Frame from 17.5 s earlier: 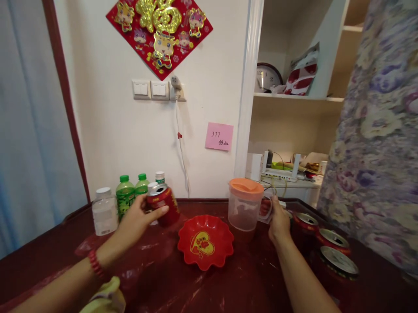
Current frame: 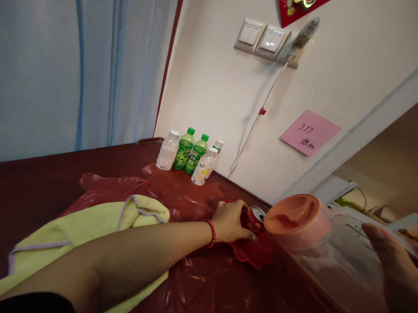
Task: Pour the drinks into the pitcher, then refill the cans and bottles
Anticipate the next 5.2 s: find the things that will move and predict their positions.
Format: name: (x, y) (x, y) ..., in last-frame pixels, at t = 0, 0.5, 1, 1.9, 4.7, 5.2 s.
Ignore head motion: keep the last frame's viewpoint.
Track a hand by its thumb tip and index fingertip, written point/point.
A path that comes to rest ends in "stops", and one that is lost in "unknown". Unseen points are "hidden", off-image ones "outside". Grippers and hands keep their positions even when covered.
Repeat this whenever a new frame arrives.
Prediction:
red can with silver top: (253, 220) (253, 219) (254, 218) (257, 212) outside outside
clear pitcher with orange lid: hidden hidden (304, 237) (304, 223) (395, 241) (395, 241)
wide clear bottle with white cap: (168, 151) (168, 151) (168, 151) (168, 151) (168, 151) (178, 140)
left hand: (258, 243)/(247, 211) (258, 242)/(247, 211) (254, 233)/(246, 206) (256, 217)/(247, 196) unknown

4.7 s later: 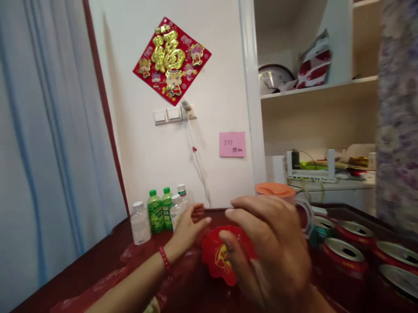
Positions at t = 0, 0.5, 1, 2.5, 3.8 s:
wide clear bottle with white cap: (140, 223) (143, 211) (146, 198) (203, 233) (204, 235)
right hand: (234, 227)/(231, 215) (224, 225)/(222, 215) (236, 207)/(235, 201) (216, 229)/(215, 224) (213, 229)/(217, 228)

